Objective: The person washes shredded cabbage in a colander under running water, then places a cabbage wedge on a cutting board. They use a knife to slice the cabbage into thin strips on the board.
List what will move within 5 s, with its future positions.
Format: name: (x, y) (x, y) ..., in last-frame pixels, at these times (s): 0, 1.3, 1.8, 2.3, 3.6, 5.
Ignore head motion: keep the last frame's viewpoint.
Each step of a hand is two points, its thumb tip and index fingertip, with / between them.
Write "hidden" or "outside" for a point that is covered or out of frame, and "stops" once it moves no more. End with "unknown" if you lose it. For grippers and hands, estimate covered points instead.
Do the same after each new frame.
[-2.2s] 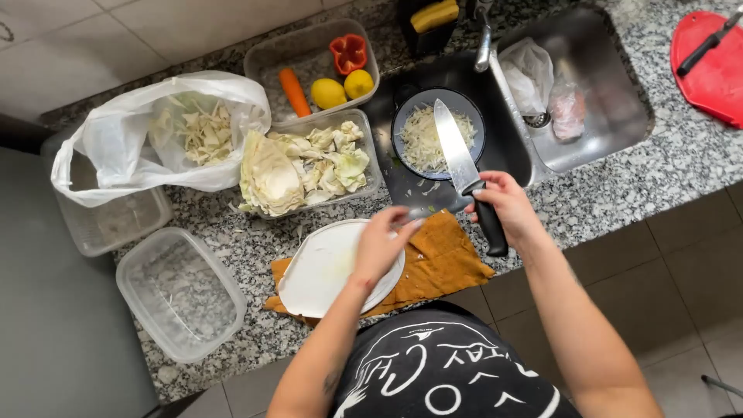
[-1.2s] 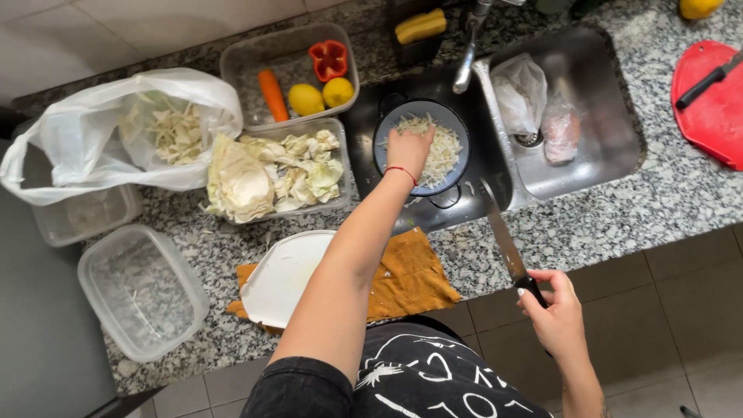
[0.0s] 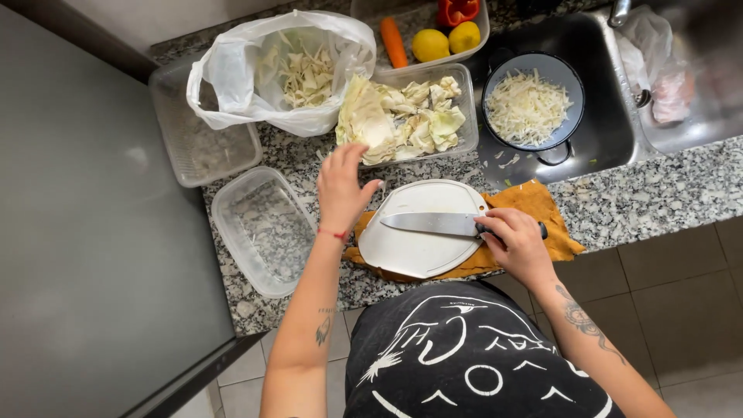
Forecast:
large cabbage wedge: (367, 118) (367, 118) (367, 118) (367, 118) (362, 122) (514, 79)
left hand: (379, 181)/(367, 148) (432, 119)/(414, 74) (327, 89)/(321, 62) (426, 140)/(420, 127) (334, 153)/(328, 119) (401, 145)/(383, 122)
right hand: (485, 234)/(478, 221) (433, 104)/(427, 98) (487, 95)/(482, 85) (456, 97)/(462, 78) (378, 167)/(368, 123) (524, 105)/(531, 71)

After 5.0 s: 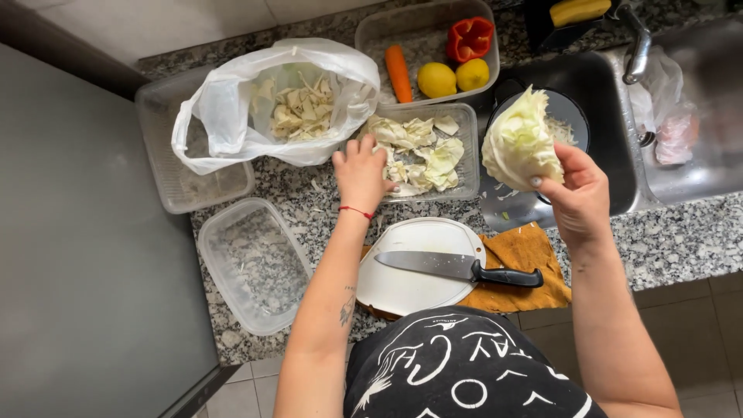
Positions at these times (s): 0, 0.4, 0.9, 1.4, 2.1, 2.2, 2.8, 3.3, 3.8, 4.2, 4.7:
large cabbage wedge: (521, 143) (522, 142) (525, 144) (519, 148) (375, 152) (377, 148) (376, 157) stops
white plastic bag of scraps: (279, 103) (279, 103) (279, 103) (279, 103) (279, 103) (279, 103) (289, 113) (294, 119) (294, 119) (295, 110) (270, 93)
left hand: (398, 188)/(381, 163) (401, 169)/(402, 163) (404, 161)/(410, 150) (375, 165)/(383, 158) (335, 181)/(335, 173) (332, 183)/(329, 172) (305, 187)/(307, 185) (324, 212)/(322, 189) (291, 170)/(268, 144) (239, 132)/(234, 132) (224, 196)/(174, 183)
right hand: (530, 182)/(540, 143) (533, 183)/(544, 145) (532, 184)/(544, 149) (524, 193)/(537, 157) (420, 178)/(392, 168) (429, 182)/(393, 160) (390, 233)/(378, 232) (375, 231)/(366, 231) (329, 209)/(319, 210) (358, 96)/(368, 89) (463, 110)/(474, 93)

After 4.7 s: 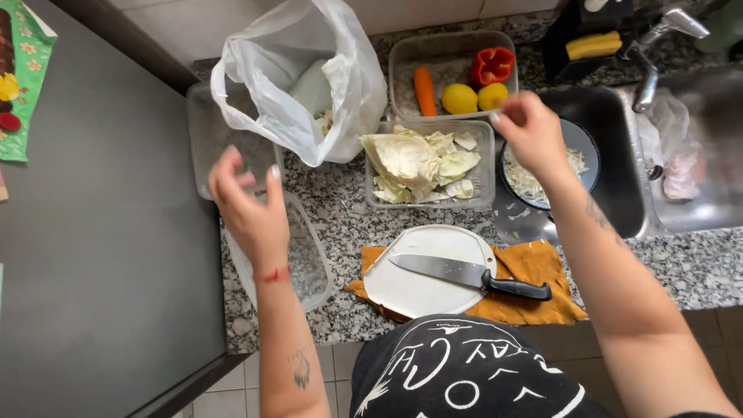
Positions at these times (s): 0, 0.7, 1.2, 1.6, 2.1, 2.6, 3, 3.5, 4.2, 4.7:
blue-grey colander: (553, 164) (553, 164) (553, 164) (553, 164) (553, 164) (553, 164) (553, 164) (553, 161) (576, 149) (572, 152)
pile of shredded cabbage: (536, 172) (536, 172) (536, 172) (536, 172) (536, 172) (536, 172) (536, 172) (548, 163) (551, 161) (557, 162)
large cabbage wedge: (403, 160) (409, 169) (386, 213) (299, 240) (274, 251) stops
clear container of cabbage leaves: (430, 164) (438, 181) (426, 227) (327, 266) (286, 275) stops
empty clear plastic tub: (282, 253) (282, 253) (244, 268) (208, 307) (364, 234) (387, 205) stops
chrome faucet lever: (683, 23) hidden hidden hidden hidden hidden (702, 14) (698, 13) stops
left hand: (273, 171)/(236, 153) (290, 270)/(266, 259) (207, 326)/(180, 299) (165, 375)/(128, 345) (324, 259)/(321, 222) (440, 222)/(436, 201) (605, 215)/(578, 191) (540, 197)/(517, 179) (565, 184)/(525, 167) (561, 186)/(522, 171)
right hand: (489, 118)/(500, 104) (486, 220)/(474, 210) (464, 280)/(450, 227) (331, 325)/(332, 328) (403, 322)/(396, 308) (643, 244)/(636, 231) (711, 39)/outside (693, 40)/outside (585, 162)/(575, 140) (588, 157)/(579, 124)

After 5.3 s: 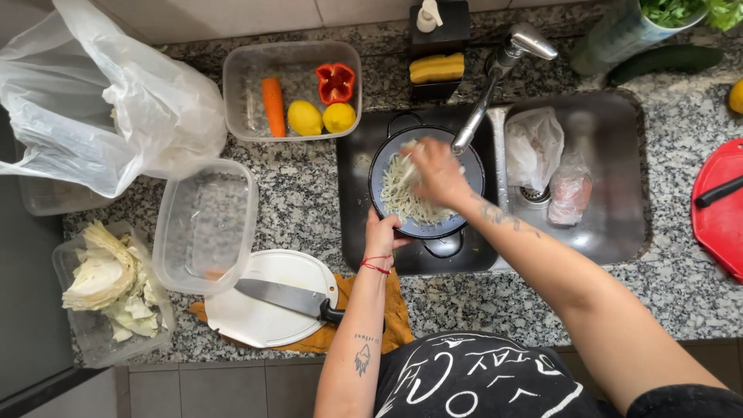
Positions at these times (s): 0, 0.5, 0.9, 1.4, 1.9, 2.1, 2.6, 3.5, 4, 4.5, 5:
pile of shredded cabbage: (416, 188) (413, 200) (418, 178) (424, 184) (419, 197) (418, 190) (418, 188) (432, 199) (424, 192) (426, 196) (420, 190)
right hand: (420, 187)/(404, 151) (410, 220)/(399, 166) (436, 187)/(405, 172) (411, 192)/(399, 181) (434, 213)/(385, 189) (418, 194)/(402, 161) (427, 186)/(408, 159) (398, 194)/(396, 179) (422, 160)/(412, 154) (433, 221)/(394, 172) (409, 177)/(413, 164)

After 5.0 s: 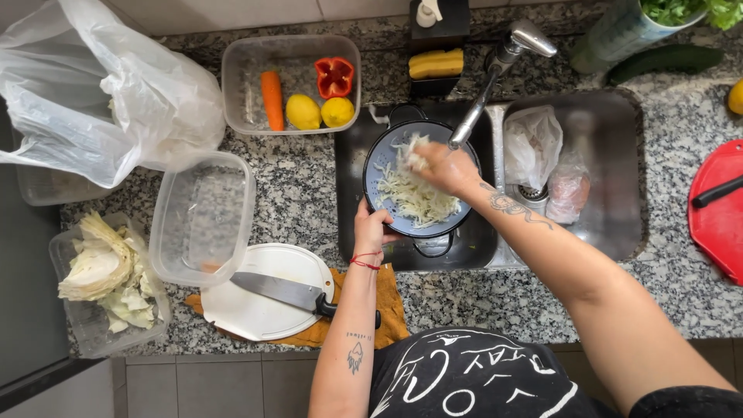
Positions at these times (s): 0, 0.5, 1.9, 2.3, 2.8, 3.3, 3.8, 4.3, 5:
large black-handled chef's knife: (302, 296) (302, 296) (302, 296) (302, 296) (302, 296) (302, 296) (302, 296) (302, 296) (296, 318)
blue-grey colander: (421, 179) (428, 179) (415, 181) (413, 186) (416, 181) (419, 182) (424, 212) (424, 193) (422, 177)
pile of shredded cabbage: (417, 186) (414, 183) (413, 184) (406, 189) (410, 180) (417, 182) (422, 211) (418, 191) (413, 184)
large cabbage wedge: (96, 261) (96, 261) (96, 261) (96, 261) (96, 261) (96, 261) (96, 261) (96, 261) (85, 275)
chrome faucet lever: (532, 39) (532, 39) (532, 39) (532, 39) (532, 39) (532, 39) (547, 54) (551, 58) hidden
left hand: (389, 219)/(372, 192) (394, 221)/(377, 195) (386, 222)/(370, 198) (387, 223)/(368, 202) (394, 220)/(372, 201) (398, 218)/(368, 205) (394, 285)/(393, 259) (418, 325)/(417, 306) (5, 392)/(7, 354)
right hand: (407, 172)/(411, 159) (423, 191)/(412, 170) (436, 165)/(428, 148) (390, 120)/(381, 102) (420, 158)/(420, 153) (508, 122)/(496, 117) (542, 115)/(537, 81) (440, 231)/(410, 212) (298, 366)/(308, 325)

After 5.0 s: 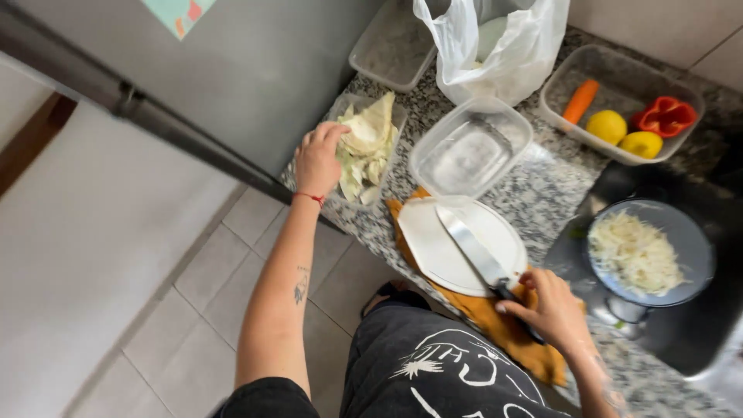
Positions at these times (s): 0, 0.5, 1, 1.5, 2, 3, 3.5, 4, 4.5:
large black-handled chef's knife: (491, 273) (485, 259) (506, 270) (487, 252) (451, 218) (381, 155) stops
large cabbage wedge: (367, 127) (385, 119) (360, 71) (380, 101) (369, 91) (365, 64) (361, 72) (359, 72) (367, 72)
pale cabbage leaf piece: hidden hidden hidden hidden hidden (356, 92) (342, 114) (339, 89) (339, 89)
light green cabbage leaf: (352, 180) (352, 180) (352, 180) (352, 180) (352, 180) (352, 180) (352, 180) (343, 161) (376, 162)
left hand: (324, 156)/(349, 134) (331, 125)/(361, 113) (324, 89)/(330, 61) (329, 116)/(337, 95) (321, 108)/(324, 84) (303, 71)/(302, 45) (300, 78)/(300, 54) (298, 80)/(297, 55) (303, 82)/(303, 57)
right hand: (500, 306)/(522, 284) (489, 289)/(502, 280) (501, 311)/(515, 301) (471, 289)/(488, 291) (455, 259)/(475, 248) (377, 117)/(387, 99) (361, 140)/(363, 124) (339, 160)/(338, 123) (351, 164)/(372, 140)

